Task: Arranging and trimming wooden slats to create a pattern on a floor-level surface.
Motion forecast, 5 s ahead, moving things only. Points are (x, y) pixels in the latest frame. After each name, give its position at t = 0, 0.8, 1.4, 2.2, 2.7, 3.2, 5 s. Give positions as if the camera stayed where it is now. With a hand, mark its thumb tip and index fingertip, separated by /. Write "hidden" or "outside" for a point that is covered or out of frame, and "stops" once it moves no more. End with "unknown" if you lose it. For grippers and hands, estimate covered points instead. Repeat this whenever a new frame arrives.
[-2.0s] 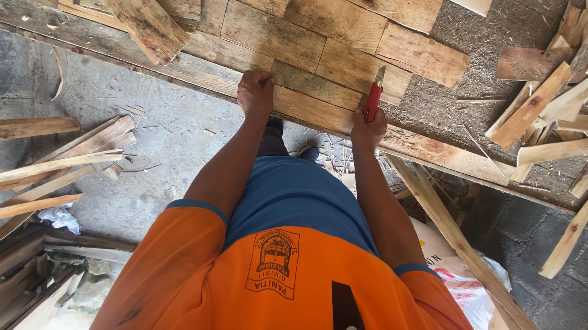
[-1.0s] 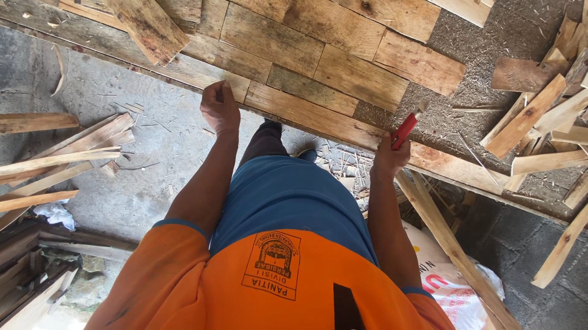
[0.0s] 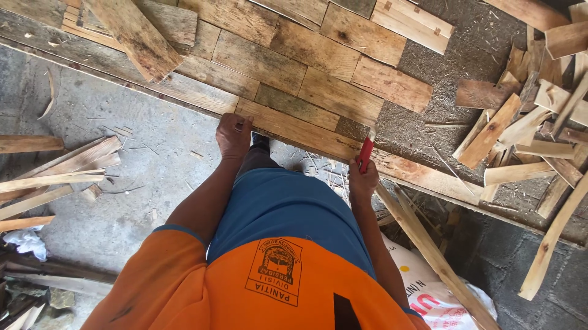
red utility knife: (367, 152) (355, 119) (354, 110) (383, 113) (375, 98) (375, 113) (363, 129)
greenish weathered wooden slat: (297, 107) (297, 107) (297, 107) (317, 98) (310, 77) (272, 11) hidden
left hand: (251, 117)/(245, 124) (277, 123)/(269, 103) (278, 122)/(271, 101) (278, 97)/(258, 88) (297, 79)/(296, 82) (251, 1)/(254, 6) outside
right hand: (352, 160)/(355, 160) (342, 130)/(347, 130) (338, 122)/(343, 121) (360, 121)/(368, 121) (352, 107)/(359, 107) (354, 118)/(359, 120) (342, 133)/(348, 136)

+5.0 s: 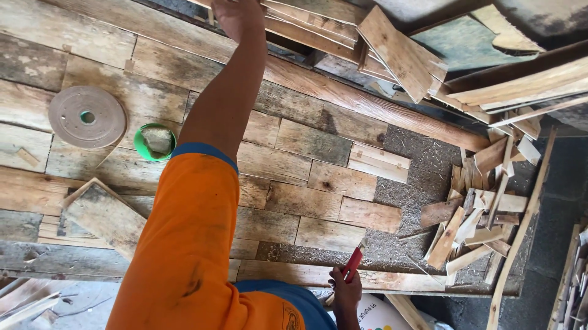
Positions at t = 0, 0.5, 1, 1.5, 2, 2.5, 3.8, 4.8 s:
red utility knife: (353, 262) (354, 265) (353, 263) (352, 263) (350, 259) (349, 256) (350, 250) (385, 249)
light tan wooden slat: hidden hidden hidden hidden hidden (203, 17) (225, 59) (329, 257)
right hand: (336, 269)/(340, 268) (337, 272)/(341, 271) (337, 270)/(341, 270) (334, 271)/(338, 270) (333, 267)/(337, 268) (334, 264)/(336, 264) (336, 260)/(338, 258) (370, 256)/(371, 249)

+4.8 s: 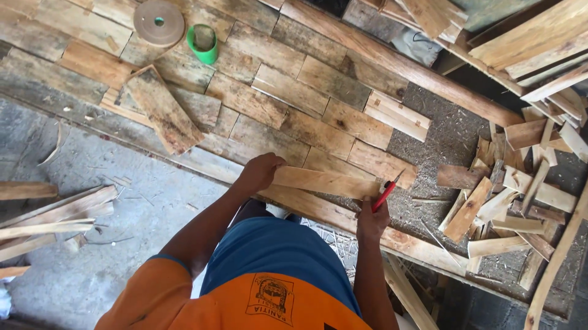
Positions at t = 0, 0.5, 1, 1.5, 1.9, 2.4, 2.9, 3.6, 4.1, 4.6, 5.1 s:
red utility knife: (385, 194) (378, 201) (380, 190) (367, 176) (364, 175) (362, 176) (358, 175) (359, 177) (360, 176) (386, 184) (403, 184)
light tan wooden slat: (325, 182) (322, 192) (327, 170) (317, 162) (314, 162) (313, 162) (310, 161) (309, 161) (310, 160) (332, 160) (351, 166)
left hand: (277, 167)/(284, 165) (277, 176)/(282, 175) (266, 164)/(269, 159) (273, 175)/(274, 161) (273, 175)/(275, 157) (276, 175)/(275, 157) (275, 174)/(276, 155) (274, 173)/(275, 155) (275, 173)/(275, 155) (278, 176)/(276, 154) (319, 188)/(328, 163)
right hand: (367, 197)/(371, 193) (364, 205)/(366, 208) (364, 194)/(367, 194) (353, 182)/(355, 182) (350, 182)/(352, 182) (349, 182)/(351, 182) (349, 182)/(353, 183) (349, 185)/(355, 185) (349, 183)/(354, 183) (371, 185)/(375, 187) (389, 187)/(391, 188)

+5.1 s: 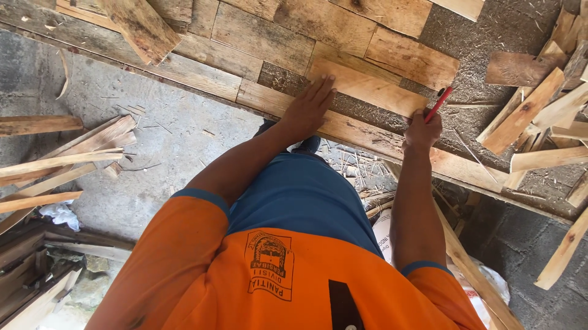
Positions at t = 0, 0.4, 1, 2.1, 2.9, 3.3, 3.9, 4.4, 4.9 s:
red utility knife: (438, 104) (435, 100) (432, 102) (437, 108) (446, 111) (420, 108) (396, 99) (394, 113) (386, 109)
light tan wooden slat: (367, 88) (365, 87) (364, 87) (362, 88) (358, 89) (356, 88) stops
left hand: (326, 121)/(334, 89) (336, 120)/(345, 83) (337, 118)/(345, 84) (334, 115)/(343, 84) (334, 119)/(340, 85) (342, 126)/(351, 86) (350, 112)/(350, 98) (357, 115)/(374, 97) (353, 119)/(373, 98)
right hand: (419, 108)/(422, 109) (416, 106)/(419, 106) (414, 107)/(417, 107) (420, 115)/(424, 115) (428, 109)/(429, 115) (410, 112)/(411, 109) (389, 110)/(391, 105) (385, 124)/(404, 109) (377, 125)/(397, 103)

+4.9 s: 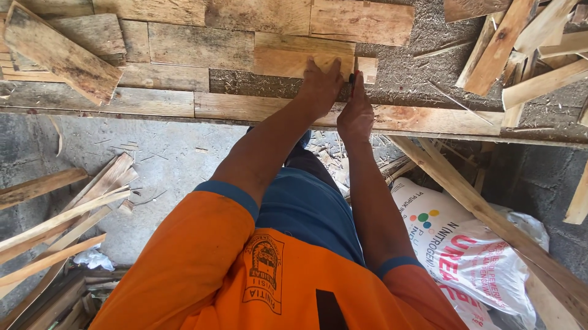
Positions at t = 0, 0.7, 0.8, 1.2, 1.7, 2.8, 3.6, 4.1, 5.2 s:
red utility knife: (354, 80) (354, 76) (354, 75) (354, 75) (353, 80) (352, 89) (350, 95) (353, 72) (352, 78)
right hand: (350, 99)/(363, 70) (352, 94)/(362, 66) (353, 93)/(361, 66) (352, 92)/(359, 66) (353, 98)/(359, 72) (349, 110)/(357, 83) (354, 116)/(358, 90) (351, 93)/(360, 64) (353, 95)/(356, 71)

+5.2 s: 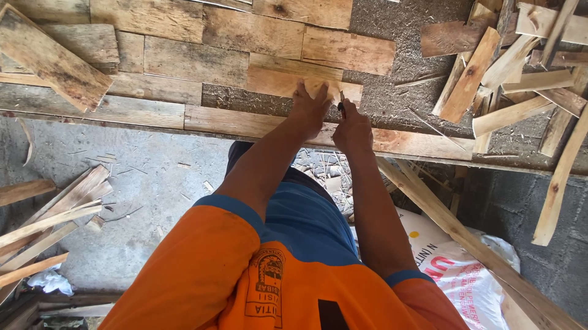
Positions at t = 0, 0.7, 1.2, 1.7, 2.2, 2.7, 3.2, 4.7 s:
red utility knife: (342, 107) (337, 124) (343, 103) (341, 103) (341, 100) (341, 109) (336, 124) (342, 102)
right hand: (343, 122)/(346, 101) (341, 138)/(342, 118) (343, 121)/(350, 96) (340, 123)/(349, 96) (340, 119)/(348, 92) (342, 126)/(343, 103) (340, 139)/(341, 117) (346, 116)/(343, 103)

